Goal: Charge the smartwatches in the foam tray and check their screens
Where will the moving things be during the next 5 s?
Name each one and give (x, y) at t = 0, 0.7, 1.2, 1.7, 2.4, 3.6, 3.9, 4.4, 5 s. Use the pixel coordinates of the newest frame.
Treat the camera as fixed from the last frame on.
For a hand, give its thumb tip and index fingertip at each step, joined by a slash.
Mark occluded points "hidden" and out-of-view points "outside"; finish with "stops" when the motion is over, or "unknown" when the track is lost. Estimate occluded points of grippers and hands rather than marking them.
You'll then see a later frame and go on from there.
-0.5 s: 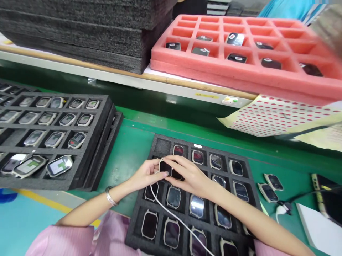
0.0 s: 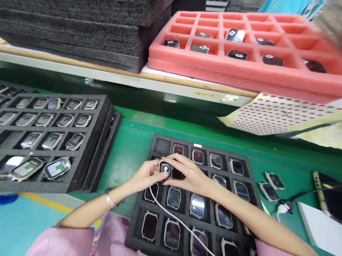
black charging puck with white cable: hidden hidden (168, 169) (178, 168) (175, 175) (176, 172) (177, 171) (182, 171) (185, 178)
square smartwatch body: (166, 169) (167, 168) (163, 148) stops
square smartwatch body: hidden hidden (178, 151) (187, 152) (178, 174) (177, 176) (184, 157) (180, 153) (180, 153)
square smartwatch body: (178, 150) (178, 150) (178, 150) (178, 150) (178, 150) (178, 150) (178, 150) (193, 154) (184, 172)
left hand: (171, 174)/(170, 170) (172, 179)/(169, 167) (174, 182)/(173, 171) (188, 184)/(183, 171) (186, 180)/(183, 175) (186, 183)/(181, 178) (188, 186)/(183, 171) (193, 183)/(189, 173) (200, 186)/(198, 178)
right hand: (165, 182)/(160, 160) (167, 175)/(163, 159) (176, 156)/(173, 149) (183, 161)/(181, 148) (181, 182)/(175, 167) (178, 188)/(175, 168) (182, 166)/(181, 151) (199, 162)/(196, 157) (193, 187)/(187, 174)

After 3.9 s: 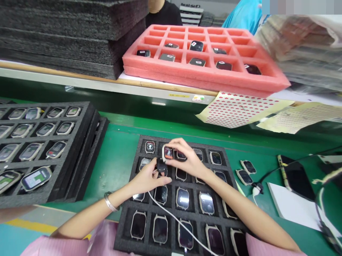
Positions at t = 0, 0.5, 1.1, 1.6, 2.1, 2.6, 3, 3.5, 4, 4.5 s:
black charging puck with white cable: (161, 166) (166, 165) (169, 172) hidden hidden hidden hidden (173, 173) (185, 179) (187, 185)
square smartwatch body: (182, 154) (182, 153) (175, 171) (172, 174) (172, 176) (172, 176) (173, 175) (181, 159) (182, 154) (182, 154)
square smartwatch body: (198, 154) (198, 154) (198, 154) (198, 154) (198, 154) (198, 154) (198, 154) (198, 154) (198, 155) (190, 185)
left hand: (171, 178)/(167, 166) (175, 175)/(173, 167) (181, 177)/(180, 171) (178, 179)/(177, 175) (178, 180)/(177, 177) (179, 180)/(177, 178) (179, 181)/(178, 176) (182, 183)/(180, 171) (195, 190)/(189, 186) (200, 203)/(194, 192)
right hand: (165, 161)/(163, 147) (182, 157)/(179, 152) (175, 179)/(170, 168) (173, 184)/(168, 166) (171, 186)/(168, 166) (171, 186)/(168, 167) (172, 186)/(169, 167) (178, 169)/(176, 152) (198, 161)/(195, 155) (191, 196)/(189, 177)

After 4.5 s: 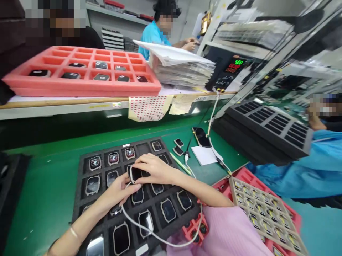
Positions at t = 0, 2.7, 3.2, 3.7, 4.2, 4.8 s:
black charging puck with white cable: (131, 175) (141, 177) (135, 175) (130, 166) (124, 166) (128, 182)
square smartwatch body: (137, 174) (140, 149) stops
square smartwatch body: (157, 146) (156, 149) (140, 174) (143, 166) (144, 170) (146, 183)
left hand: (141, 182)/(140, 177) (151, 183)/(147, 183) (146, 181)/(144, 175) (140, 177)/(136, 165) (136, 173)/(130, 167) (139, 187)/(132, 182)
right hand: (137, 182)/(133, 167) (157, 155)/(159, 150) (144, 180)/(136, 170) (142, 169)/(140, 160) (145, 175)/(139, 165) (148, 187)/(136, 179)

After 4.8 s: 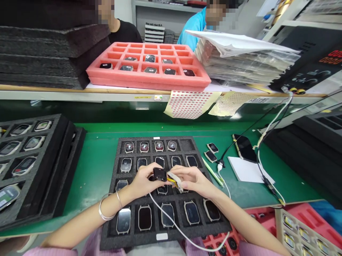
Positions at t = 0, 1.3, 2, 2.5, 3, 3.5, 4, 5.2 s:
square smartwatch body: (175, 181) (165, 167) (155, 171) (155, 171) (158, 174) (157, 177) (160, 182) (182, 147)
small black watch screen: (211, 156) (211, 156) (211, 156) (211, 156) (211, 156) (209, 153) (207, 150) (207, 150)
left hand: (169, 183)/(163, 175) (171, 176)/(170, 168) (162, 172)/(161, 173) (163, 174)/(159, 175) (163, 176)/(160, 178) (164, 180)/(160, 183) (168, 188)/(165, 184) (167, 187)/(166, 184)
right hand: (180, 186)/(168, 175) (166, 174)/(159, 162) (157, 177)/(151, 164) (157, 178)/(151, 163) (202, 157)/(203, 151) (201, 150)/(201, 150) (161, 189)/(153, 177) (186, 158)/(181, 151)

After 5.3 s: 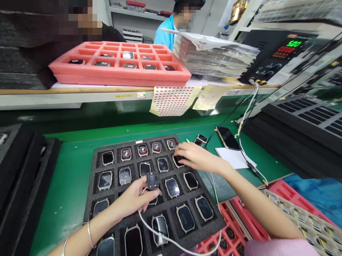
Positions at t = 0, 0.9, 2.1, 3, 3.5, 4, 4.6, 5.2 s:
square smartwatch body: (178, 160) (148, 178) (148, 179) (147, 180) (149, 178) (147, 182) (148, 182) (149, 179)
left hand: (161, 189)/(160, 185) (159, 183)/(158, 178) (156, 183)/(156, 189) (157, 183)/(155, 182) (158, 185)/(157, 183) (157, 182)/(157, 185) (157, 184)/(156, 186) (158, 184)/(157, 181)
right hand: (178, 159)/(173, 154) (152, 184)/(144, 174) (155, 185)/(146, 172) (152, 194)/(144, 170) (153, 186)/(148, 169) (150, 188)/(145, 172) (151, 189)/(146, 173) (152, 187)/(146, 170)

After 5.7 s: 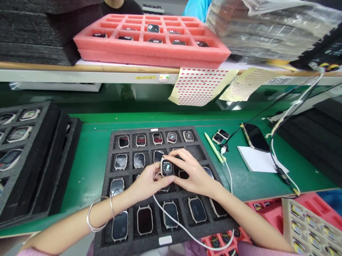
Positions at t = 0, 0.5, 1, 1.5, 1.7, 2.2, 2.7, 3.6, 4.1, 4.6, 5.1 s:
square smartwatch body: (167, 168) (167, 173) (168, 174) (170, 178) (170, 176) (181, 161) (187, 159) (196, 156) stops
square smartwatch body: (179, 152) (179, 152) (179, 152) (179, 152) (179, 152) (179, 154) (180, 156) (162, 178) (168, 183) (164, 175) (165, 176)
left hand: (176, 178)/(174, 170) (174, 178)/(173, 176) (177, 179)/(176, 177) (177, 185)/(176, 185) (177, 183)/(178, 181) (178, 187)/(176, 175) (181, 186)/(180, 176) (182, 182)/(179, 175) unknown
right hand: (170, 175)/(163, 159) (169, 180)/(162, 163) (170, 182)/(163, 163) (177, 181)/(166, 168) (176, 185)/(166, 166) (183, 170)/(178, 153) (184, 161)/(180, 152) (159, 184)/(156, 169) (163, 189)/(162, 174) (164, 183)/(162, 170) (163, 187)/(162, 169)

